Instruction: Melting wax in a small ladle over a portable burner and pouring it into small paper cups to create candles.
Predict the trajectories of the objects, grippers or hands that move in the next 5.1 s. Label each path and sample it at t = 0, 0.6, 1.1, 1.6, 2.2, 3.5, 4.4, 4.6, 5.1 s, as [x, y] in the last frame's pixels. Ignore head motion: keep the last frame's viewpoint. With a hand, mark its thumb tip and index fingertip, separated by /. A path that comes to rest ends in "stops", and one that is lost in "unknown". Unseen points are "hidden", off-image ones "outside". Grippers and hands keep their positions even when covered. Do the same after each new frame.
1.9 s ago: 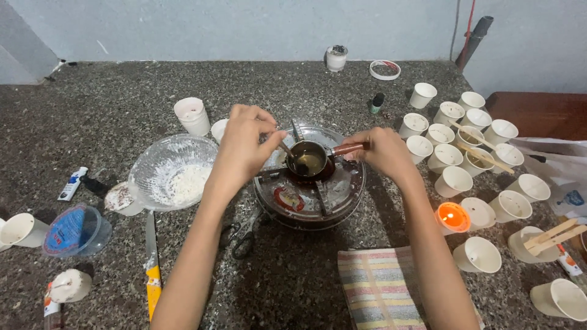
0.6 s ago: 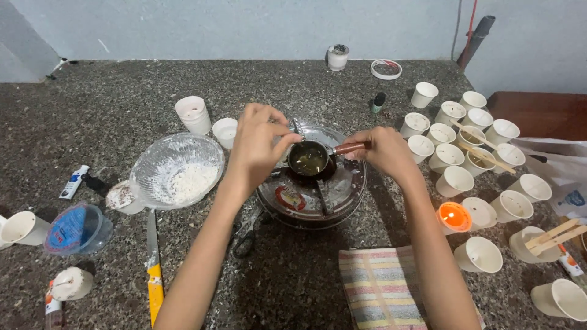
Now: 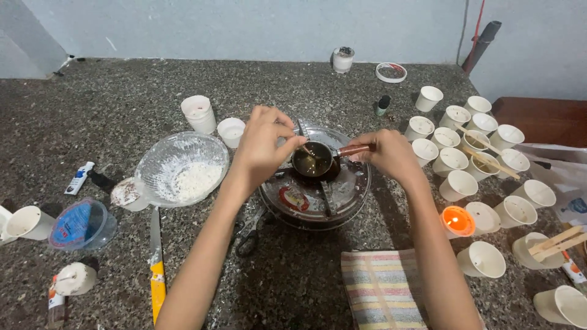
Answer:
small metal spoon: [308, 154] [302, 159] [301, 158] [300, 157] [295, 151] [302, 158] [311, 164] hidden hidden
left hand: [304, 139]/[293, 154] [296, 139]/[287, 152] [299, 139]/[287, 152] [296, 137]/[287, 152] [290, 132]/[281, 145] [299, 138]/[289, 152] [307, 158]/[296, 163] [301, 152]/[290, 157] [308, 155]/[294, 158]

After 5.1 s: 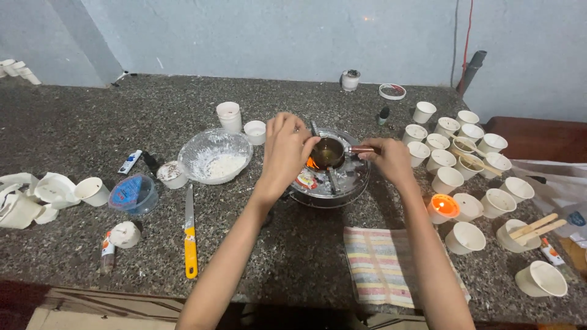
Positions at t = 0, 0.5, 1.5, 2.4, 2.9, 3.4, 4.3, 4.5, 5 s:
left hand: [319, 140]/[308, 144] [318, 145]/[308, 152] [311, 145]/[302, 157] [312, 153]/[303, 165] [312, 155]/[303, 168] [298, 153]/[291, 166] [308, 149]/[301, 158] [297, 150]/[291, 162] [301, 152]/[294, 161]
right hand: [359, 154]/[359, 147] [358, 156]/[360, 148] [349, 159]/[353, 154] [349, 162]/[353, 157] stops

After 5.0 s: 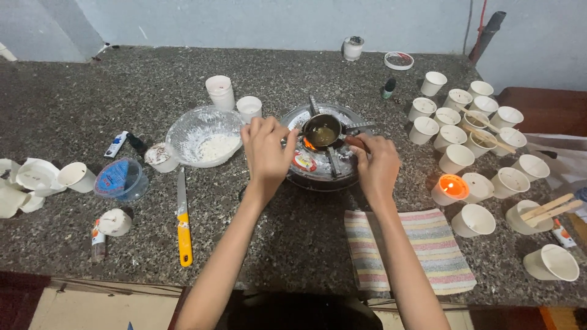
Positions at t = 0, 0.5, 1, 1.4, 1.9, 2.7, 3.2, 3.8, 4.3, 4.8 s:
small metal spoon: [305, 135] [306, 135] [311, 132] [317, 134] [312, 133] [311, 137] [303, 137] stops
left hand: [298, 132]/[291, 143] [300, 133]/[294, 142] [306, 130]/[299, 138] [312, 135]/[305, 143] [305, 129]/[299, 135] [307, 129]/[299, 137] [295, 130]/[288, 140] [299, 127]/[293, 138] [292, 121]/[282, 150] [472, 184]/[450, 162]

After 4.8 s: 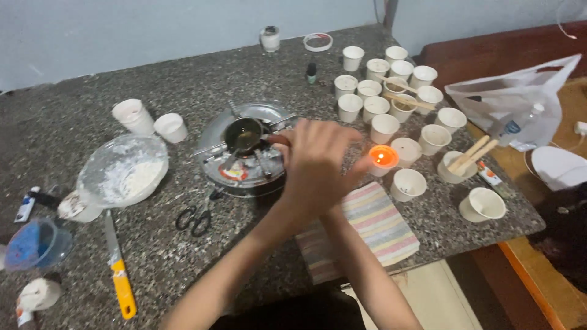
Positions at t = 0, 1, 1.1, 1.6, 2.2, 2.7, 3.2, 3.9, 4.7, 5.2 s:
small metal ladle with wooden handle: [245, 136] [244, 134] [244, 134] [244, 135] [242, 136] [244, 137] [245, 136] [243, 131] [245, 158] [240, 186]
small metal spoon: [223, 149] [223, 149] [223, 149] [223, 149] [223, 149] [223, 149] [222, 150] [217, 135] [213, 165] [209, 194]
white paper cup with wick: [408, 185] [410, 185] [412, 185] [378, 194] [239, 238] stops
left hand: [379, 156]/[358, 139] [410, 200]/[403, 168] [411, 201]/[404, 168] [384, 215]/[383, 176] [242, 258]/[231, 228] [210, 209]/[209, 203] [226, 155]/[221, 177] [202, 129]/[202, 142] [198, 153]/[195, 172] [196, 183]/[191, 194]
right hand: [270, 143]/[277, 134] [271, 143]/[279, 136] [271, 142]/[279, 136] [274, 145]/[276, 138] [271, 143]/[279, 137] [270, 146]/[281, 141] [273, 147]/[287, 142] [272, 143]/[285, 136] [283, 171]/[287, 159] [278, 201]/[282, 187]

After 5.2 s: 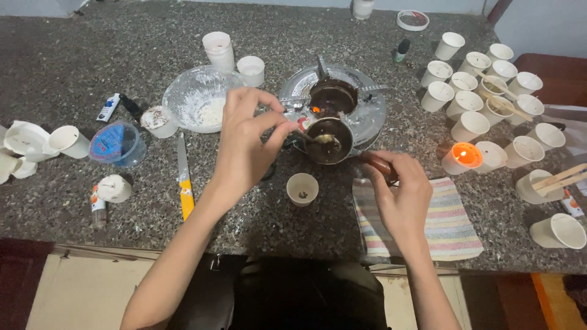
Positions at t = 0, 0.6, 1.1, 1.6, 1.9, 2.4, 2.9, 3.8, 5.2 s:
small metal ladle with wooden handle: [328, 141] [318, 150] [317, 153] [315, 153] [315, 156] [314, 156] [313, 157] [313, 158] [309, 160]
small metal spoon: [311, 138] [293, 154] [294, 155] [293, 156] [292, 157] [292, 160] stops
left hand: [296, 124]/[287, 134] [274, 145]/[266, 154] [269, 153]/[267, 159] [268, 156]/[265, 161] [266, 158]/[266, 160] [268, 158]/[266, 161] [268, 157]/[267, 161] [271, 158]/[267, 161] [271, 161]/[268, 164]
right hand: [362, 166]/[371, 153] [351, 173]/[359, 162] [352, 174]/[359, 164] [351, 176]/[359, 166] [349, 176]/[356, 167] [350, 177]/[356, 167] [350, 177]/[355, 169] stops

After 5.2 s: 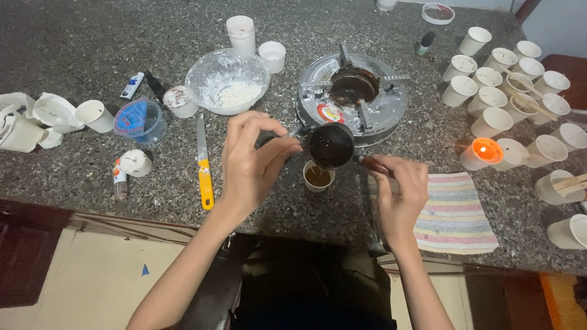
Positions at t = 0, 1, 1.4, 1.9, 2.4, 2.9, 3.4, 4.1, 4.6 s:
small metal spoon: [314, 147] [312, 150] [312, 150] [312, 153] [312, 153] [312, 153] [310, 155] [309, 160] [309, 162]
left hand: [296, 143]/[292, 146] [298, 148]/[293, 150] [298, 150]/[293, 151] [297, 151]/[292, 150] [297, 151]/[293, 151] [297, 151]/[293, 151] [296, 152]/[292, 153] [298, 157]/[294, 156] [299, 159]/[294, 159]

